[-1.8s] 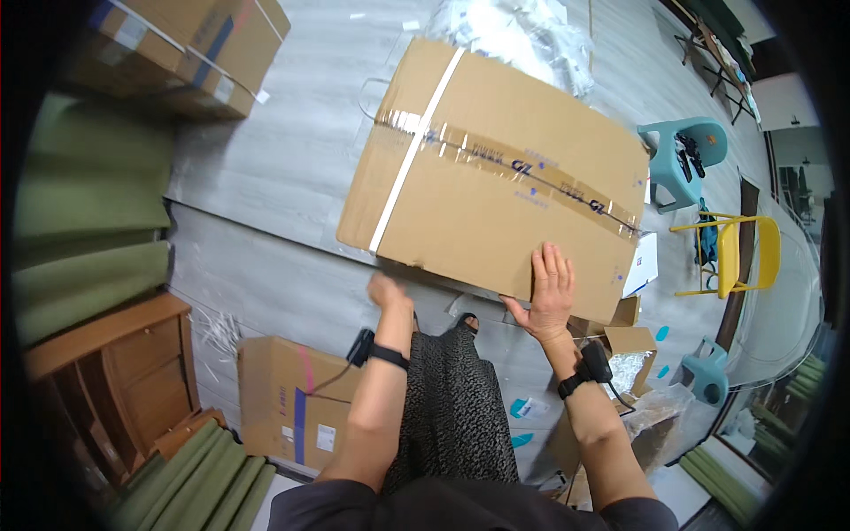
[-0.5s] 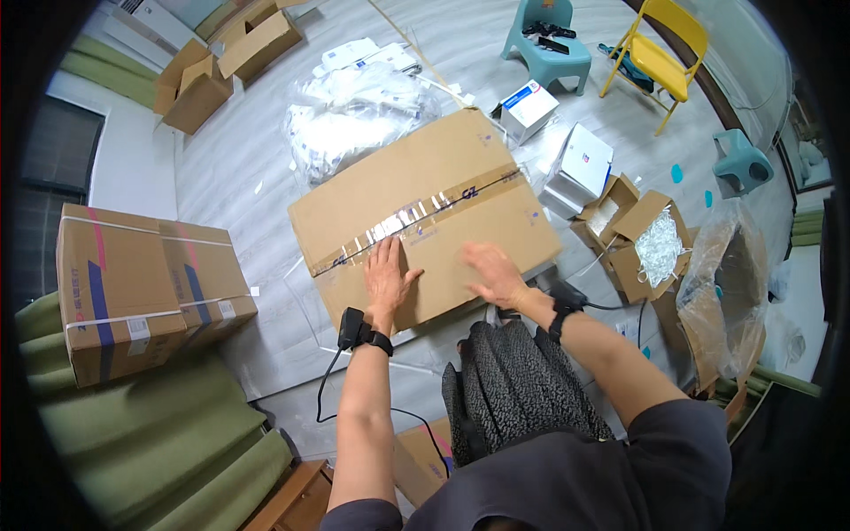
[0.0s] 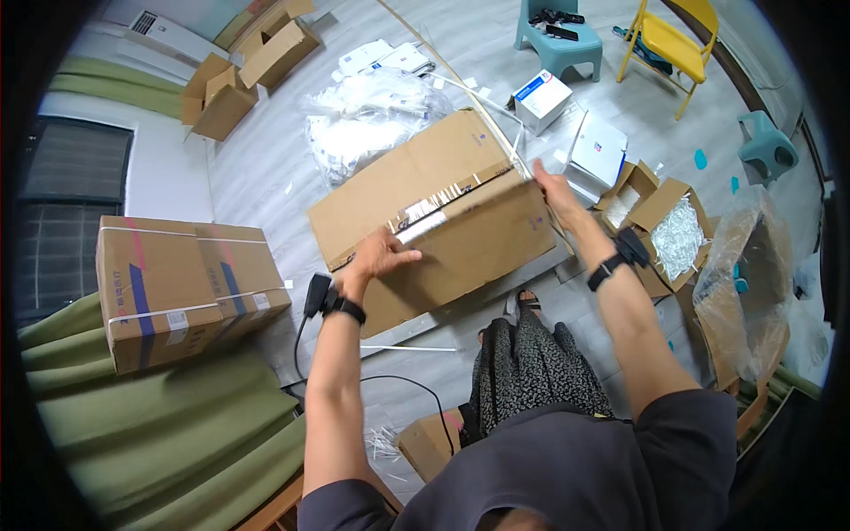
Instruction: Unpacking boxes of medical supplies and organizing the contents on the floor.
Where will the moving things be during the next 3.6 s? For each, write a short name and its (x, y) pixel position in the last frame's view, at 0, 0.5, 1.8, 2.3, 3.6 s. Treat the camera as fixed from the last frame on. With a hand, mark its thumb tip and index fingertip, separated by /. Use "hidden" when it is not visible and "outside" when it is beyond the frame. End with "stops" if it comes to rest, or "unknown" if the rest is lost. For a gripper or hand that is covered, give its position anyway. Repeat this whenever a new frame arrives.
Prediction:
large cardboard carton of supplies: (432, 223) (444, 252) (417, 223) (431, 249) (457, 223)
left hand: (416, 256)/(396, 250) (486, 335)/(467, 336) (444, 307)/(456, 303) (457, 334)/(464, 329) (427, 271)/(418, 269)
right hand: (529, 170)/(525, 187) (542, 298)/(555, 295) (380, 136)/(362, 92) (399, 185)/(411, 168) (540, 156)/(536, 135)

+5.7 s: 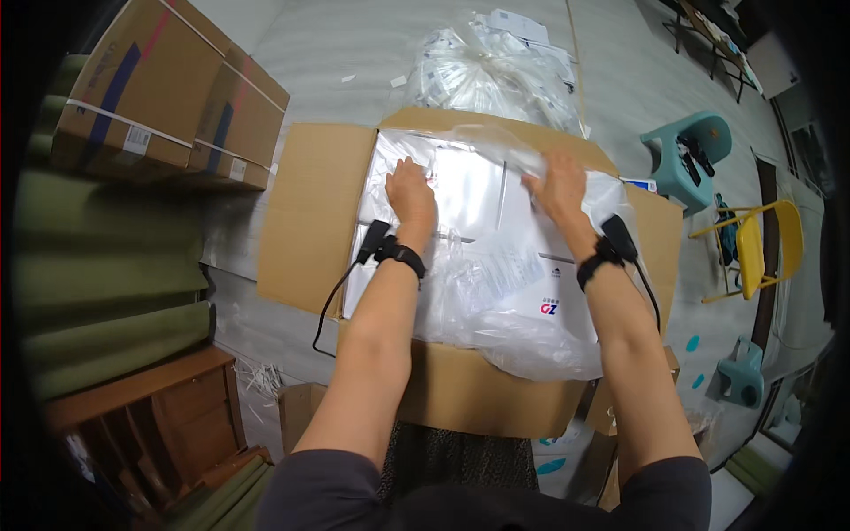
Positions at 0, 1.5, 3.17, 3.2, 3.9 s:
large cardboard carton of supplies: (471, 259) (470, 263) (509, 275) (507, 262) (496, 264)
clear plastic liner: (485, 252) (475, 275) (501, 287) (498, 274) (486, 264)
left hand: (435, 173)/(417, 164) (381, 130)/(373, 117) (344, 275)/(315, 256) (331, 261)/(299, 248) (310, 224)/(307, 237)
right hand: (530, 168)/(548, 142) (598, 186)/(594, 186) (581, 325)/(607, 314) (582, 319)/(607, 311) (557, 322)/(564, 318)

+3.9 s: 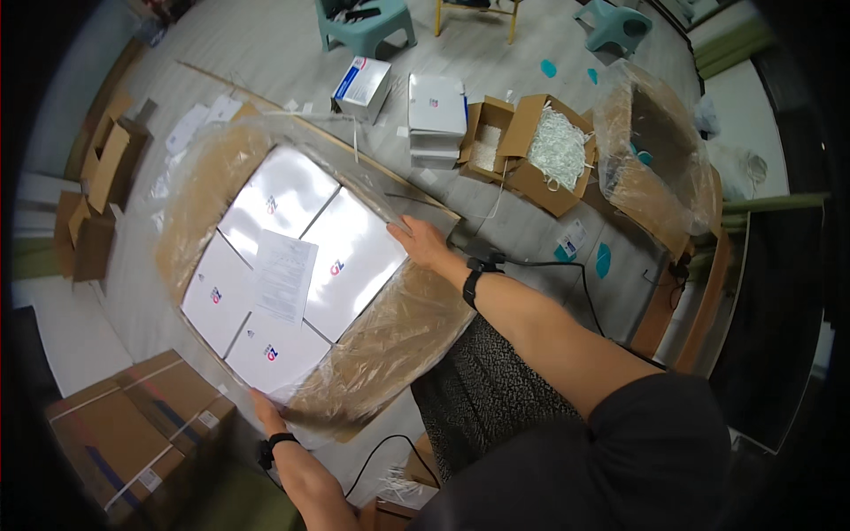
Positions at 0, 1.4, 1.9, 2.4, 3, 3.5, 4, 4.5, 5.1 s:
large cardboard carton of supplies: (299, 272) (327, 267) (328, 260) stops
clear plastic liner: (299, 279) (319, 274) (320, 282) stops
white mask packet: (572, 239) (572, 239) (572, 239) (580, 251) (568, 223) (593, 269) (592, 270) (568, 302) (588, 263)
teal face mask: (562, 252) (562, 252) (562, 252) (547, 263) (558, 362) (557, 364) (574, 310) (571, 311) (688, 241)
teal face mask: hidden hidden (602, 366) (602, 366) (602, 366) (592, 358) (613, 305) (615, 295) (705, 231)
pair of teal face masks: (603, 260) (603, 260) (603, 260) (603, 260) (603, 260) (603, 261) (596, 274) (578, 296) (689, 227)
left hand: (242, 387)/(258, 392) (420, 358)/(414, 358) (530, 251)/(522, 245) (568, 256)/(568, 229) (562, 225)/(568, 219) (591, 270)/(607, 252) (593, 271)/(603, 249) (576, 298)/(571, 296) (594, 247)/(580, 253)
right hand: (388, 229)/(400, 215) (599, 342)/(599, 345) (577, 298)/(580, 296) (562, 269)/(569, 267) (568, 357)/(566, 363) (565, 362)/(569, 368) (579, 306)/(590, 320) (577, 309)/(576, 308) (691, 249)/(696, 247)

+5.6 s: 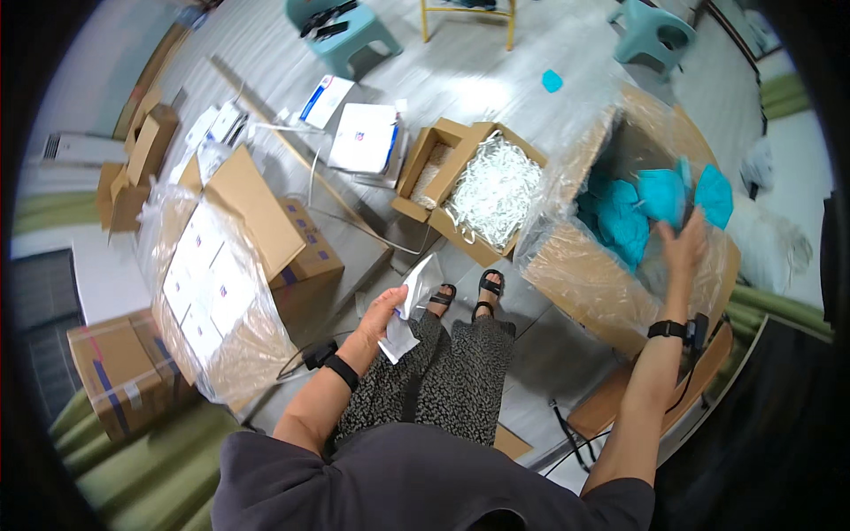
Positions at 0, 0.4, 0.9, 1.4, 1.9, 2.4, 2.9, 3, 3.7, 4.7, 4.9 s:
large cardboard carton of supplies: (226, 272) (226, 272) (226, 272) (226, 272) (214, 287) (216, 283) (214, 290) (216, 290) (219, 298) (233, 303) (234, 301)
clear plastic liner: (212, 292) (212, 292) (212, 292) (212, 292) (204, 300) (204, 293) (206, 298) (210, 299) (211, 304) (221, 312) (221, 311)
white ZD supply box: (202, 239) (202, 239) (202, 239) (202, 239) (202, 239) (202, 239) (202, 239) (202, 239) (202, 239) (202, 239) (237, 289)
white mask packet: (412, 305) (398, 294) (316, 302) (219, 308) (213, 345) stops
plastic-lined carton of teal masks: (631, 219) (618, 218) (628, 219) (636, 218) (615, 215) (616, 208) (611, 199) (595, 175) hidden hidden hidden
left hand: (403, 286)/(406, 295) (386, 284)/(390, 291) (300, 314)/(301, 315) (247, 286)/(231, 300) (275, 266)/(261, 282) (285, 267)/(259, 280) (281, 281)/(266, 282) (286, 285)/(271, 287) (287, 292)/(273, 289) (291, 378)/(279, 370) (282, 378)/(274, 370)
right hand: (668, 223)/(698, 207) (567, 288)/(577, 248) (573, 341)/(575, 336) (582, 320)/(584, 320) (562, 321)/(563, 327) (536, 293)/(536, 291) (517, 284)/(521, 289) (494, 259)/(499, 266) (223, 223)/(215, 220) (275, 264)/(273, 245) (241, 276)/(240, 261)

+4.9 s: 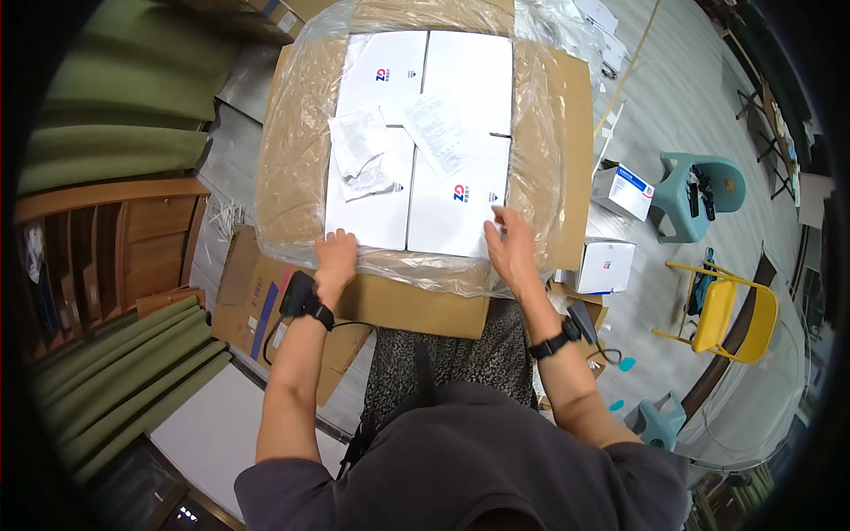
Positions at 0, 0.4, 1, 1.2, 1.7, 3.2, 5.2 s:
white ZD supply box: (458, 194) (457, 195) (453, 196) (459, 195) (452, 191) (626, 204) (602, 198)
left hand: (348, 255)/(354, 243) (421, 254)/(407, 248) (403, 240)/(402, 245) (407, 242)/(407, 249) (389, 256)/(389, 262) (616, 174)/(614, 163) (654, 232)/(655, 214)
right hand: (490, 229)/(503, 213) (480, 218)/(498, 205) (494, 147)/(498, 138) (498, 142)/(503, 140) (494, 129)/(496, 128) (607, 226)/(604, 226) (552, 253)/(549, 252)

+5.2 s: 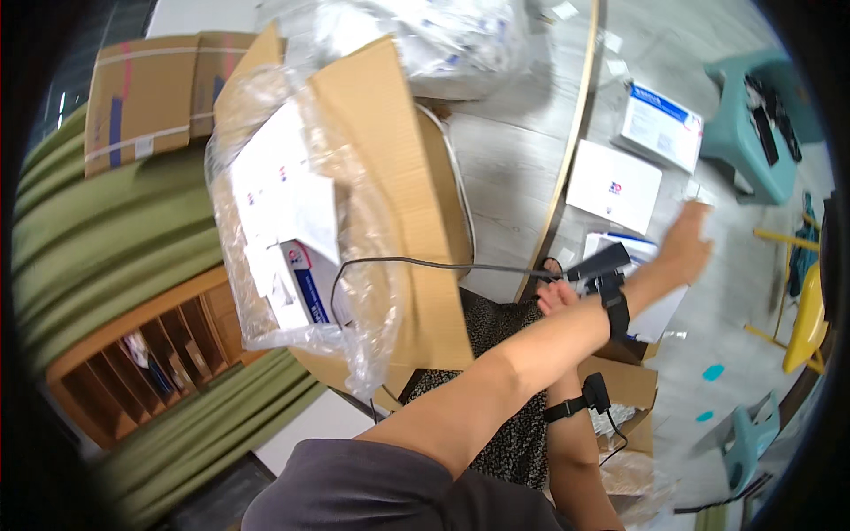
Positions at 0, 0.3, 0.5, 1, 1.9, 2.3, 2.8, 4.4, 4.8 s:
white ZD supply box: (286, 285) (286, 285) (286, 285) (312, 280) (286, 320) (650, 275) (638, 201) (588, 231) (588, 231)
white ZD supply box: (255, 212) (255, 212) (255, 212) (255, 212) (255, 212) (255, 212) (255, 212) (275, 185) (232, 240)
printed paper sheet: (312, 212) (312, 212) (303, 195) (290, 184) stops
white mask packet: (266, 269) (266, 269) (266, 269) (265, 277) (209, 358) (679, 314) (626, 218) (342, 272) hidden
left hand: (705, 242)/(704, 208) (421, 169)/(408, 127) (285, 234)/(277, 224) (287, 284)/(277, 275) (231, 337)/(233, 327) (638, 264)/(661, 227) (599, 217)/(595, 209) (293, 236)/(322, 219) (292, 276)/(305, 252)
right hand: (550, 290)/(557, 281) (561, 238)/(559, 218) (323, 276)/(318, 267) (331, 285)/(362, 251) (339, 358)/(354, 318) (621, 314)/(618, 287) (601, 212)/(611, 235) (263, 236)/(276, 230) (269, 290)/(257, 271)

